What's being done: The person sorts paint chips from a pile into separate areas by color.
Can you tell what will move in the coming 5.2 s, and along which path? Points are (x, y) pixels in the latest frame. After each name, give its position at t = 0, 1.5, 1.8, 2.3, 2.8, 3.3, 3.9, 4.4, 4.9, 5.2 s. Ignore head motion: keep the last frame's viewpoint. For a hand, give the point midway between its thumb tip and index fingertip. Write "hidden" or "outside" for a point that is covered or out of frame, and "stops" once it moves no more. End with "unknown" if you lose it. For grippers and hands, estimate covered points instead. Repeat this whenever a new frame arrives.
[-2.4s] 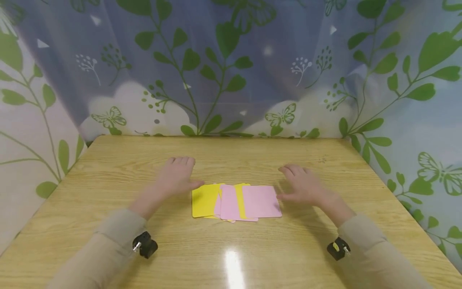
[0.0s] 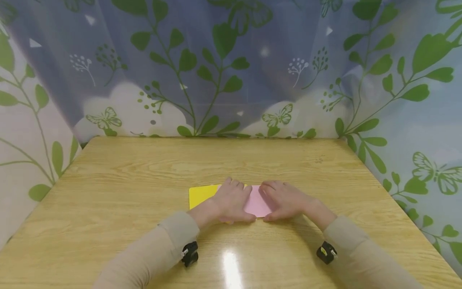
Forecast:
pink paint chip: (258, 201) (203, 193) (185, 192) (158, 197) (155, 202) (159, 205) stops
left hand: (251, 201) (196, 194) (179, 191) (155, 195) (153, 199) (158, 200) (172, 192) (195, 190) (223, 196) (237, 202)
right hand: (260, 200) (215, 193) (198, 192) (175, 200) (171, 204) (174, 202) (199, 190) (231, 188) (251, 195) (257, 198)

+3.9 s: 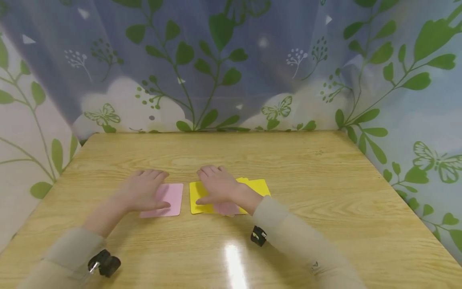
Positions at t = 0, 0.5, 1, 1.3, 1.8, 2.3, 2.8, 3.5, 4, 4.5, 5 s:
yellow paint chip: (255, 193) (255, 193) (255, 193) (255, 197) (255, 197) (255, 197) (254, 197) (262, 192) (282, 192) (299, 197) (300, 197)
left hand: (173, 187) (195, 185) (223, 191) (237, 196) (245, 197) (246, 196) (247, 196) (252, 195) (270, 194) (285, 198) (289, 197)
right hand: (199, 185) (231, 182) (252, 189) (258, 192) (259, 192) (259, 193) (258, 194) (264, 189) (285, 190) (299, 193) (300, 193)

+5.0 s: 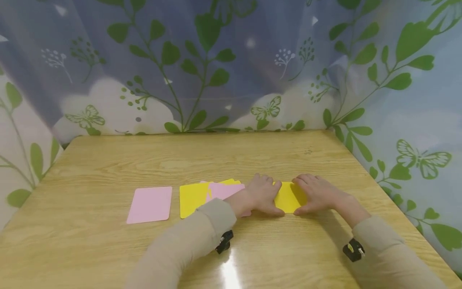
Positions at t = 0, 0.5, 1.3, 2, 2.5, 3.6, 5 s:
pink paint chip: (230, 193) (230, 193) (231, 204) (230, 202) (230, 202) (211, 195) (154, 201)
left hand: (279, 196) (255, 189) (222, 198) (223, 200) (223, 198) (207, 197) (154, 200)
right hand: (290, 193) (276, 182) (243, 194) (238, 198) (238, 197) (222, 192) (172, 200)

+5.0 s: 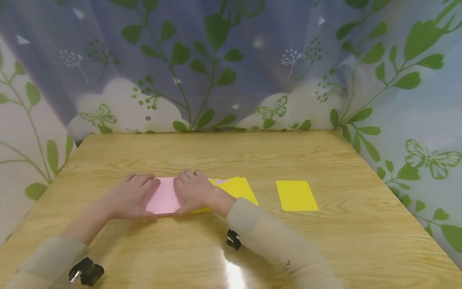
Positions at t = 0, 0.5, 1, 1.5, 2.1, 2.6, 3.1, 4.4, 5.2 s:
pink paint chip: (164, 195) (156, 197) (154, 199) (155, 200) (159, 200) stops
left hand: (162, 196) (156, 197) (156, 198) (157, 198) (163, 191) (182, 187) (201, 182) (231, 196) (232, 197)
right hand: (180, 196) (171, 198) (169, 199) (169, 199) (183, 190) (216, 182) (237, 183) (242, 192) (240, 194)

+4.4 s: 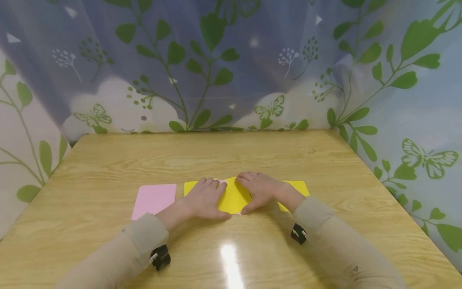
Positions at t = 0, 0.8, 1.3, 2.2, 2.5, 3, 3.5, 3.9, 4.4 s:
yellow paint chip: (233, 196) (234, 197) (234, 196) (234, 196) (234, 195) (238, 190) (249, 191) (261, 188) (284, 191)
left hand: (228, 197) (229, 198) (228, 199) (227, 201) (228, 197) (233, 194) (240, 191) (249, 189) (271, 191)
right hand: (239, 193) (237, 194) (237, 196) (237, 196) (237, 195) (245, 188) (256, 189) (269, 186) (290, 189)

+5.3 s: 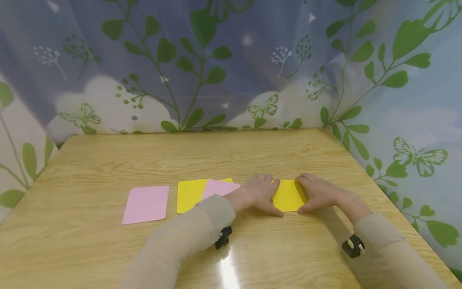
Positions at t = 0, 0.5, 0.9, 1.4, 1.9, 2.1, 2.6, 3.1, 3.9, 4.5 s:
pink paint chip: (219, 191) (219, 191) (219, 191) (219, 191) (214, 200) (215, 200) (216, 199) (215, 199) (214, 195) (190, 191)
left hand: (278, 194) (261, 185) (233, 184) (213, 188) (212, 194) (213, 195) (215, 195) (216, 195) (216, 191) (189, 189)
right hand: (294, 192) (286, 183) (265, 180) (238, 181) (225, 197) (226, 198) (226, 197) (225, 197) (224, 193) (204, 188)

